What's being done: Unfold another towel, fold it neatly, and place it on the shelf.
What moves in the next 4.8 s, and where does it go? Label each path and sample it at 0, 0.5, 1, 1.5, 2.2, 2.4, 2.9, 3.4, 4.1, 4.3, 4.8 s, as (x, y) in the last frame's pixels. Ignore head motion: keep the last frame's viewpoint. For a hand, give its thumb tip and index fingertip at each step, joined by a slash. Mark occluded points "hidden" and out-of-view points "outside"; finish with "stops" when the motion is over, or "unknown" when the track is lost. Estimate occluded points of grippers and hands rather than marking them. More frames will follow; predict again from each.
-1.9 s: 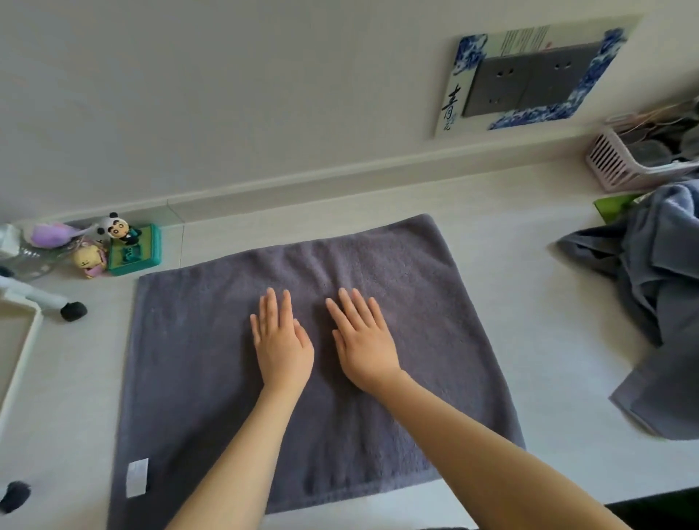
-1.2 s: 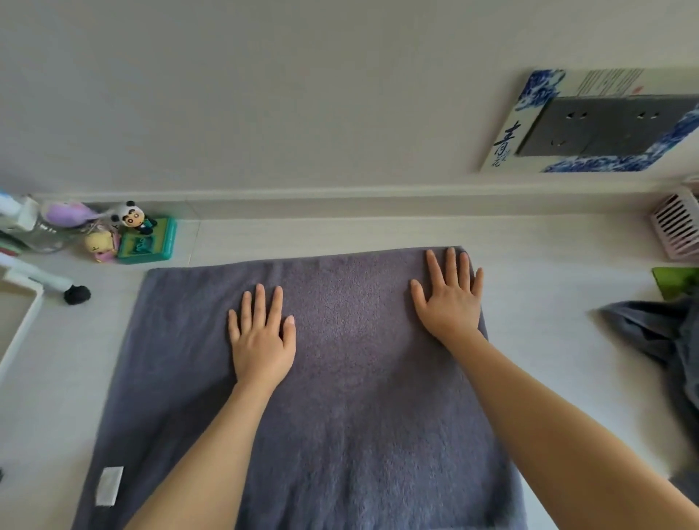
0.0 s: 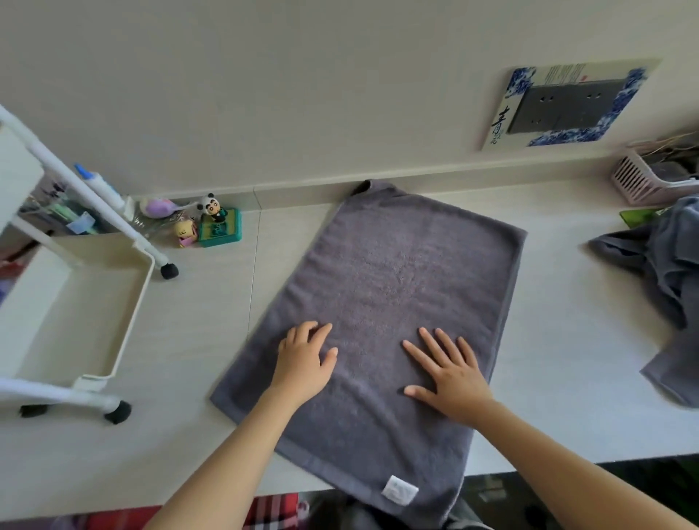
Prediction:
gray-purple towel: (382, 328) (405, 314) (409, 320) (410, 318) (420, 358) (424, 342) (419, 317) (422, 314) (428, 317) stops
left hand: (334, 345)/(327, 320) (371, 416)/(373, 382) (368, 450)/(374, 419) (377, 420)/(359, 427) (373, 412)/(353, 413) (376, 369)/(353, 373) (368, 303)/(359, 303) (374, 297)/(365, 297) (405, 330)/(400, 298) (407, 329)/(400, 299) (423, 369)/(421, 335)
right hand: (402, 382)/(409, 345) (428, 384)/(424, 358) (397, 445)/(397, 431) (399, 418)/(404, 424) (455, 400)/(468, 425) (451, 363)/(471, 378) (445, 305)/(452, 305) (452, 310)/(466, 313) (488, 331)/(515, 318) (509, 321)/(528, 320) (444, 364)/(440, 338)

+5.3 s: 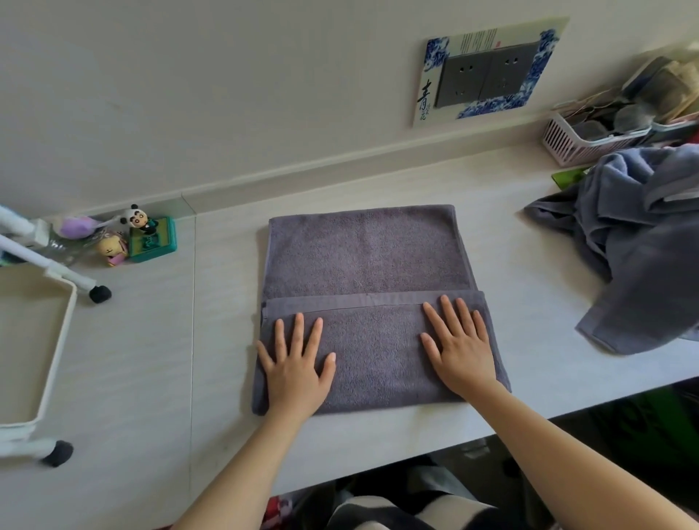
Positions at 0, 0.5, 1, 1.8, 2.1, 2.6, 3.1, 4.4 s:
gray-purple towel: (374, 306) (374, 306) (383, 304) (382, 323) (371, 345) (374, 363) (379, 368) (378, 347)
left hand: (331, 359)/(316, 335) (337, 254)/(332, 237) (336, 212)/(330, 218) (331, 256)/(321, 272) (332, 352)/(326, 357) (349, 394)/(344, 393) (380, 429)/(368, 434) (287, 341)/(256, 330)
right hand: (424, 333)/(429, 305) (426, 242)/(427, 228) (406, 208)/(412, 207) (434, 251)/(434, 255) (444, 336)/(448, 343) (461, 369)/(460, 365) (475, 392)/(465, 384) (380, 328)/(385, 296)

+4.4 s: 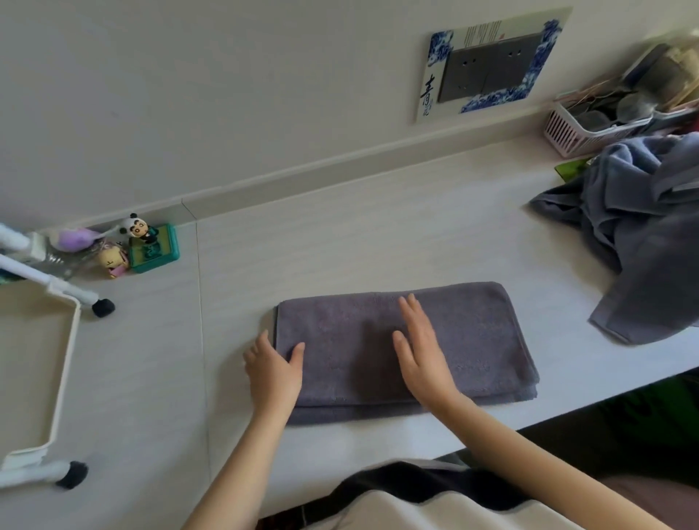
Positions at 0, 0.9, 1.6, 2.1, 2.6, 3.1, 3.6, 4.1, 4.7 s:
gray-purple towel: (393, 350) (452, 336) (477, 329) (470, 332) (445, 320) (245, 274) hidden hidden hidden
left hand: (300, 347)/(267, 337) (454, 287)/(420, 279) (477, 308)/(482, 290) (486, 329)/(471, 295) (434, 305)/(408, 313) (189, 281)/(172, 279) unknown
right hand: (396, 331)/(399, 297) (517, 310)/(496, 314) (507, 320)/(512, 328) (521, 320)/(513, 329) (462, 313)/(478, 314) (278, 255)/(272, 230) unknown

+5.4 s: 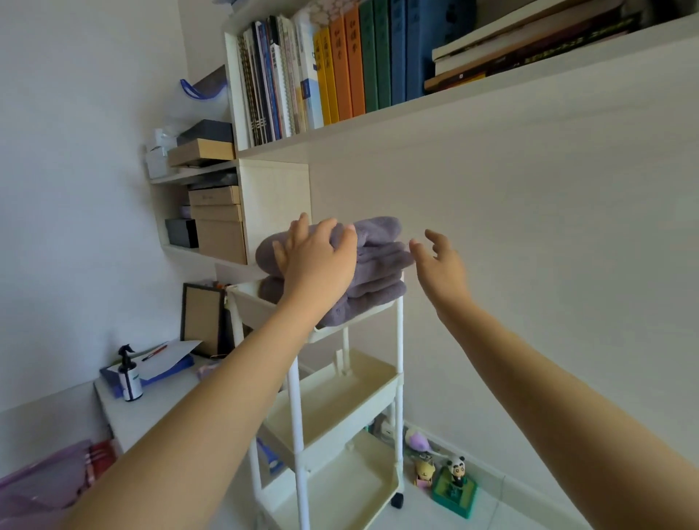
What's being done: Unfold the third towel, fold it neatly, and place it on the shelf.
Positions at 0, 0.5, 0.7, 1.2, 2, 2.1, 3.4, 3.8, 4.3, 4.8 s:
gray-purple towel: (344, 251) (362, 244) (362, 244) (362, 244) (362, 244) (362, 244) (362, 244) (362, 244) hidden hidden
left hand: (344, 221)/(337, 213) (563, 407)/(564, 405) outside unknown
right hand: (414, 238)/(427, 228) (654, 436)/(651, 404) outside unknown

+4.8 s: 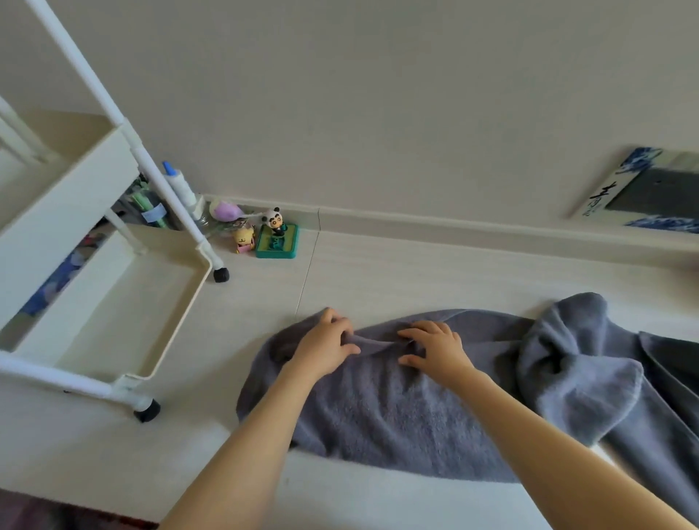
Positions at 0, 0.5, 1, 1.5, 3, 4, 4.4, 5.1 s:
gray-purple towel: (513, 393) (499, 352) (498, 353) (490, 356) (510, 372) (519, 408) (519, 408) (572, 395)
left hand: (358, 345)/(348, 337) (325, 245)/(314, 239) (346, 312)/(337, 289) (322, 399)/(316, 370) (295, 432)/(292, 431) (411, 433)/(392, 389) (590, 410)/(575, 381) outside
right hand: (399, 354)/(400, 328) (430, 261)/(434, 262) (413, 332)/(411, 308) (402, 436)/(406, 411) (427, 435)/(425, 437) (486, 453)/(477, 428) (676, 441)/(691, 415) outside

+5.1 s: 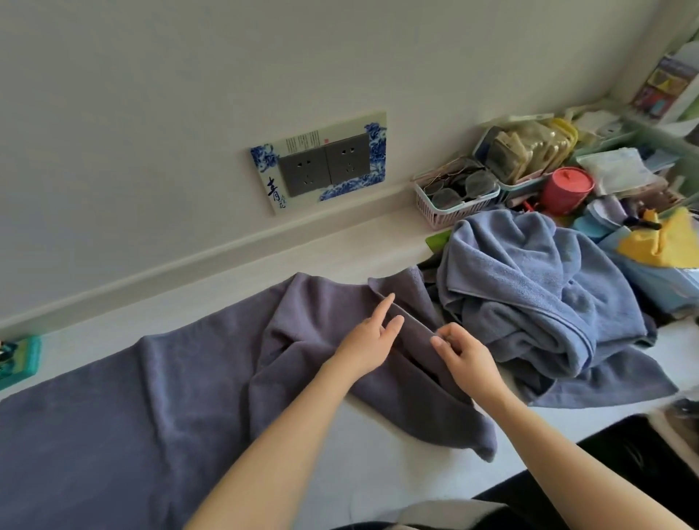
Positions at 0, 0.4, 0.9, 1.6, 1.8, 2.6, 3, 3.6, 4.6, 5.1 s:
gray-purple towel: (257, 388) (294, 356) (579, 307) (470, 343) (310, 383) (160, 455) (124, 474) (93, 483) (155, 451) (159, 443)
left hand: (400, 315)/(397, 297) (434, 233)/(444, 271) (636, 138)/(621, 138) (486, 131)/(486, 115) (337, 138)/(331, 122) outside outside outside outside/(2, 466) (1, 426)/outside
right hand: (432, 339)/(436, 347) (472, 308)/(491, 321) outside (546, 192)/(535, 217) (355, 217)/(371, 249) outside outside outside (53, 432)/(60, 405) (88, 362)/(110, 349)

